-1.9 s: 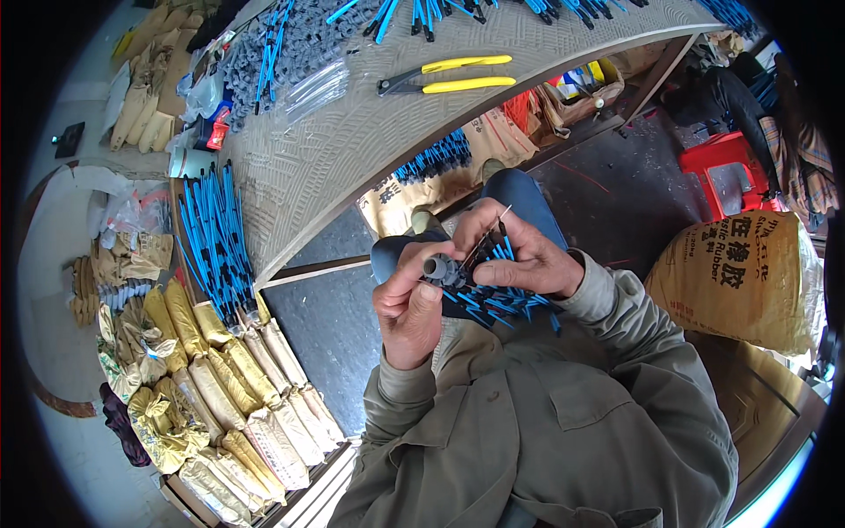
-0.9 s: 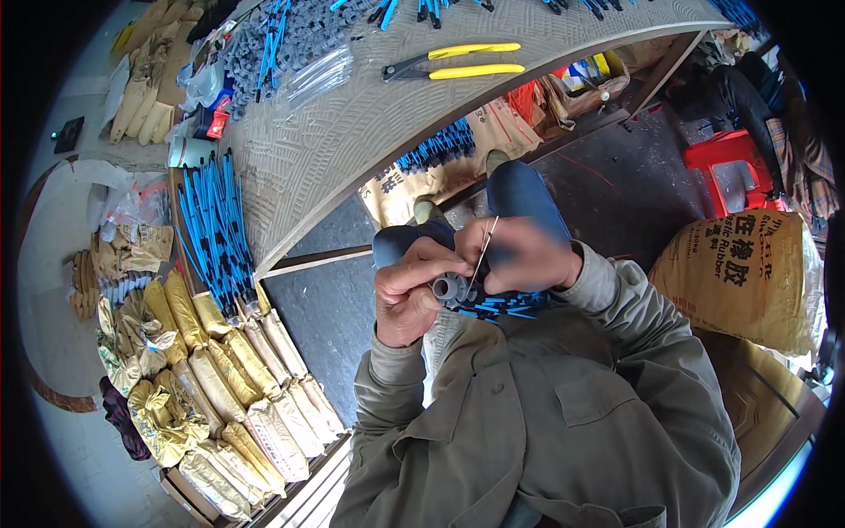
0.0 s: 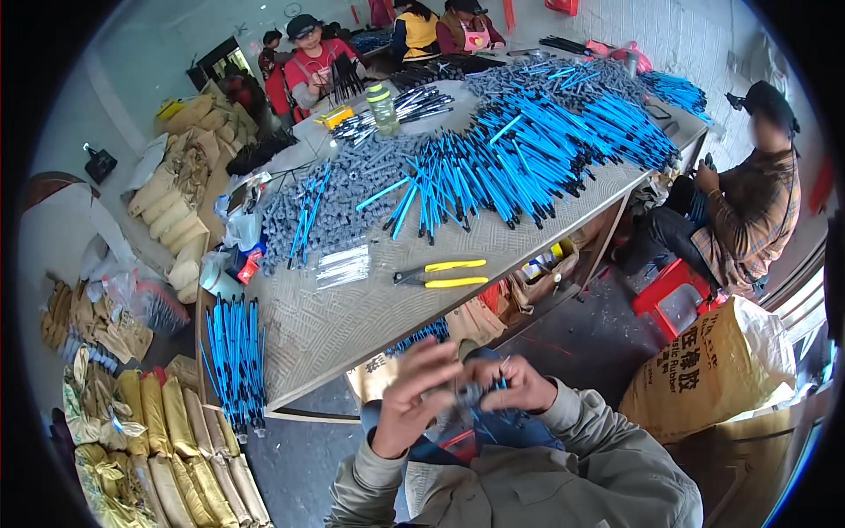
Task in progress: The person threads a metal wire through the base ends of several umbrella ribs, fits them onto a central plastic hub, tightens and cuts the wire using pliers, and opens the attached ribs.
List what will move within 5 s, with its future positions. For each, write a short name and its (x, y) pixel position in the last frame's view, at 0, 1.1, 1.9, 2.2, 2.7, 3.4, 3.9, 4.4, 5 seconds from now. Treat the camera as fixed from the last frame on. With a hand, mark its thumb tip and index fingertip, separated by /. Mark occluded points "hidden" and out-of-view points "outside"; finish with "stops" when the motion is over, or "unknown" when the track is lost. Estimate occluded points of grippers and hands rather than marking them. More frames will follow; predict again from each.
blue umbrella rib assembly with gray hub and wire: (475, 403) (440, 405) (455, 413) (457, 417) (440, 404) (446, 411) (444, 419) (444, 423) (467, 428)
left hand: (454, 402)/(459, 378) (421, 411)/(418, 389) (445, 417)/(438, 396) (452, 421)/(438, 401) (425, 409)/(418, 391) (443, 414)/(429, 394) (431, 428)/(430, 404) (425, 428)/(427, 406) (473, 423)/(458, 416)
right hand: (478, 418)/(474, 407) (448, 423)/(446, 408) (456, 416)/(450, 405) (456, 423)/(451, 407) (455, 414)/(447, 389) (473, 424)/(448, 398) (466, 434)/(454, 408) (469, 427)/(457, 418) (493, 437)/(485, 429)

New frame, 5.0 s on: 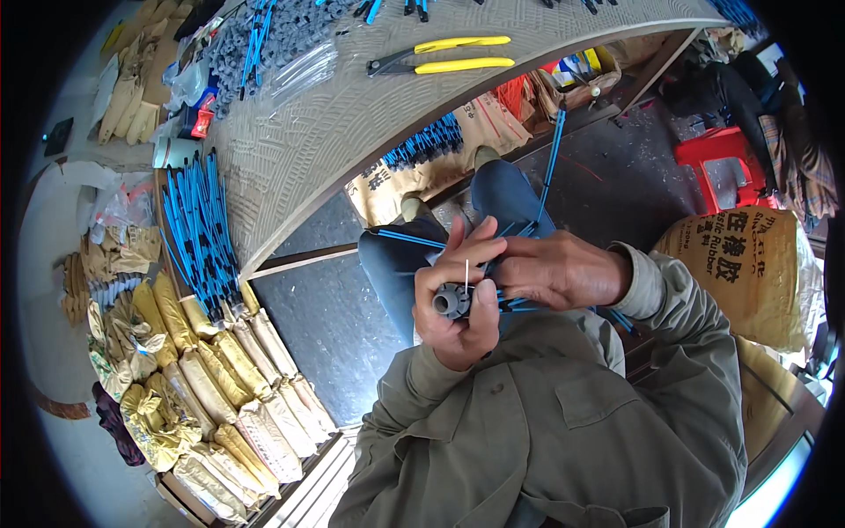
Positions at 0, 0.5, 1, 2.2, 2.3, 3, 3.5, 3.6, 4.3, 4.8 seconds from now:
blue umbrella rib assembly with gray hub and wire: (482, 288) (499, 298) (489, 311) (333, 309) (338, 311) (343, 328) (343, 327) (342, 327) (357, 347) (347, 343)
yellow-handled pliers: (434, 57) (434, 57) (434, 57) (358, 260) (355, 269) (394, 295) (343, 269) (348, 268) (422, 311) (408, 337)
left hand: (491, 286)/(469, 272) (508, 302)/(488, 302) (507, 306)/(485, 308) (352, 296)/(326, 295) (357, 300)/(330, 296) (364, 314)/(329, 306) (359, 310)/(333, 308) (356, 310)/(331, 308) (389, 349)/(352, 311) (390, 386)/(366, 311)
right hand: (518, 298)/(507, 286) (544, 276)/(536, 271) (521, 288)/(510, 277) (402, 246)/(372, 227) (397, 249)/(363, 234) (427, 287)/(401, 268) (361, 230)/(318, 248) (363, 235)/(324, 245) (461, 326)/(449, 287) (459, 363)/(429, 314)

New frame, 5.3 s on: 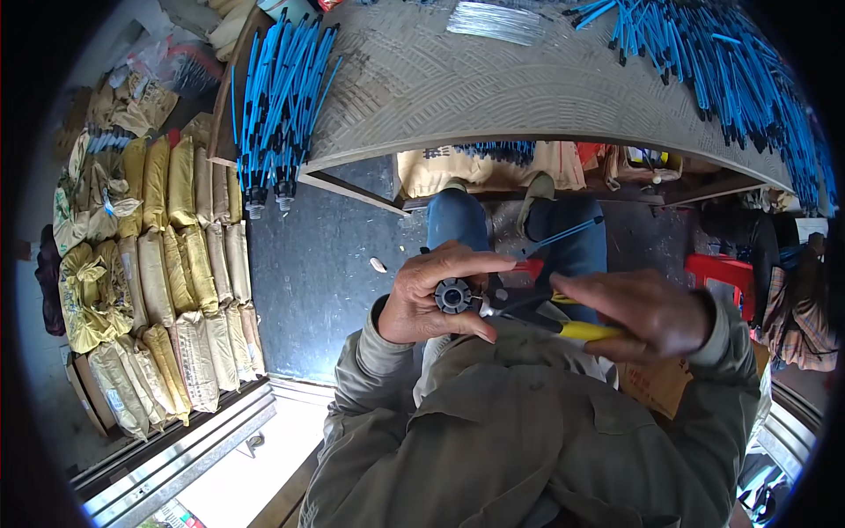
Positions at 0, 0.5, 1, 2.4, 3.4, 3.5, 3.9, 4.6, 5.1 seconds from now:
blue umbrella rib assembly with gray hub and wire: (456, 293) (452, 282) (463, 283) (514, 302) (437, 311) (431, 317) (429, 312) (430, 307) (445, 320)
yellow-handled pliers: (552, 313) (536, 284) (557, 283) (561, 250) (459, 237) (464, 237) (527, 275) (528, 278) (538, 322)
left hand: (488, 362)/(498, 278) (494, 347)/(485, 264) (504, 344)/(496, 258) (485, 360)/(421, 248) (465, 324)/(436, 269) (466, 323)/(443, 282) (470, 306)/(454, 286) (461, 301)/(456, 288) (489, 349)/(475, 297)
right hand: (586, 331)/(560, 286) (572, 310)/(550, 274) (590, 312)/(583, 274) (532, 289)/(522, 279) (459, 263)/(454, 256) (460, 263)/(458, 257) (545, 243)/(538, 238) (530, 241)/(541, 244) (580, 358)/(590, 333)

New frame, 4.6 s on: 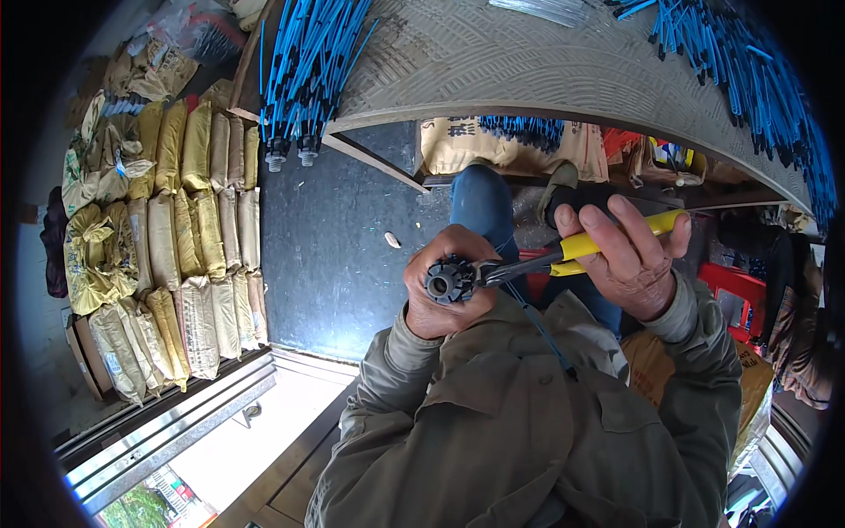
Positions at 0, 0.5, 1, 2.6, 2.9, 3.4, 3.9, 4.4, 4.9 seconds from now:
blue umbrella rib assembly with gray hub and wire: (454, 279) (471, 293) (468, 282) (465, 267) (470, 257) (466, 269) (468, 267) (474, 255) (482, 262)
yellow-handled pliers: (561, 255) (570, 304) (562, 292) (553, 262) (558, 244) (563, 269) (560, 266) (539, 269) (583, 259)
left hand: (487, 276)/(484, 260) (514, 328)/(504, 271) (497, 347)/(496, 258) (509, 319)/(498, 246) (515, 302)/(499, 232) (493, 313)/(475, 244) (494, 319)/(474, 248) (499, 301)/(475, 240) (477, 308)/(481, 237)
right hand: (565, 217)/(579, 220) (608, 345)/(618, 320) (587, 372)/(568, 306) (595, 277)/(586, 249) (601, 252)/(604, 235) (588, 310)/(586, 276) (585, 306)/(575, 274) (571, 294)/(563, 265) (613, 292)/(605, 262)

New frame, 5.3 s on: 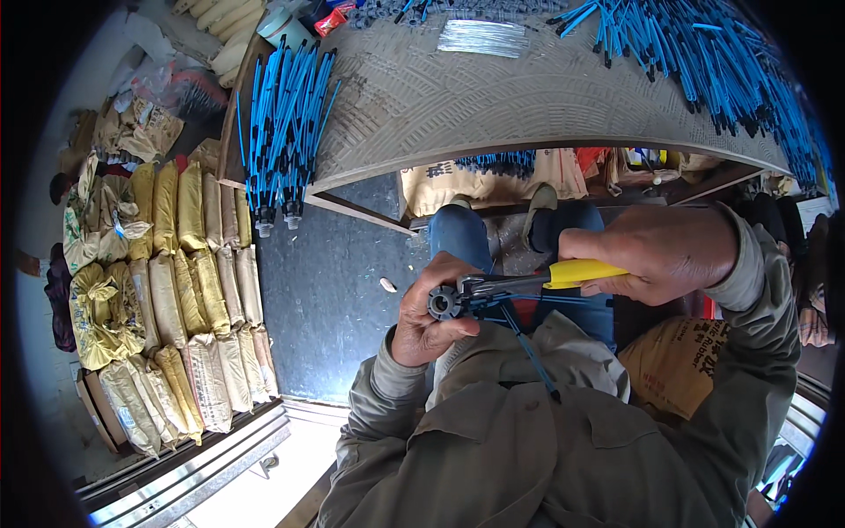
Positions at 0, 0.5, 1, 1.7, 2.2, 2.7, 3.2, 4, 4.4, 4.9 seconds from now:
blue umbrella rib assembly with gray hub and wire: (462, 302) (463, 304) (449, 292) (394, 324) (456, 312) (471, 311) (465, 313) (468, 329) stops
yellow-handled pliers: (547, 277) (550, 279) (550, 204) (570, 112) stops
left hand: (480, 344)/(472, 279) (479, 341)/(470, 279) (423, 313)/(428, 251) (283, 292)/(297, 268) (384, 276)/(405, 256) (409, 278)/(437, 261) (432, 282)/(458, 270) (469, 340)/(465, 323) (474, 345)/(463, 332) (463, 347)/(475, 340)
right hand: (594, 299)/(579, 270) (593, 301)/(580, 271) (583, 228)/(581, 197) (473, 295)/(442, 243) (463, 338)/(438, 272) (461, 331)/(458, 294) (459, 348)/(460, 328) (480, 333)/(484, 318) (483, 336)/(490, 321) (495, 335)/(500, 321)

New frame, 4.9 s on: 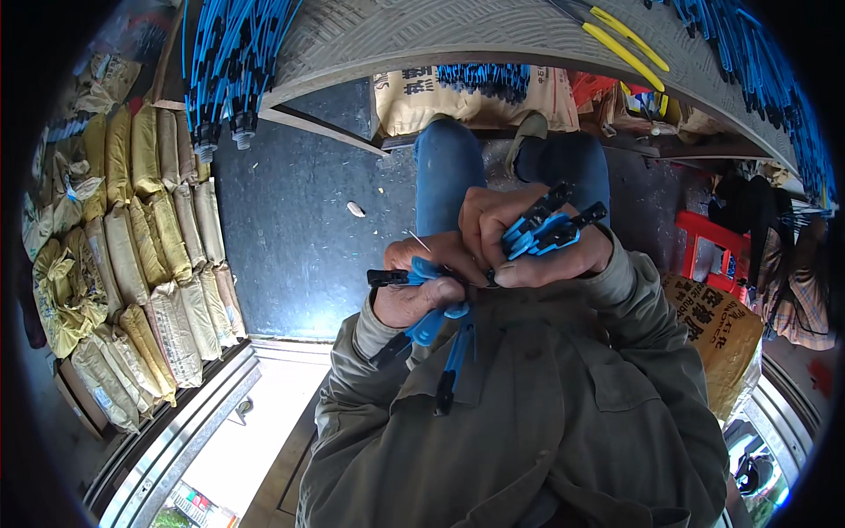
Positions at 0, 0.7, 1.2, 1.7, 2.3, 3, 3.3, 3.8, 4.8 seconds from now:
blue umbrella rib assembly with gray hub and wire: (473, 277) (477, 257) (481, 265) (469, 279) (478, 273) (474, 266) (476, 267) (485, 259) (496, 283)
left hand: (466, 297)/(477, 286) (418, 235)/(440, 254) (401, 269)/(424, 281) (422, 268)/(426, 241) (455, 257)/(452, 275) (451, 263)/(438, 283) (452, 265)/(438, 283) (452, 231)/(455, 232) (483, 319)/(487, 317)
right hand: (510, 285)/(514, 266) (504, 205)/(563, 102) (553, 321)/(548, 233) (492, 286)/(501, 275) (497, 264)/(500, 252) (482, 274)/(475, 255) (482, 278)/(475, 261) (494, 268)/(492, 250) (512, 279)/(515, 261)

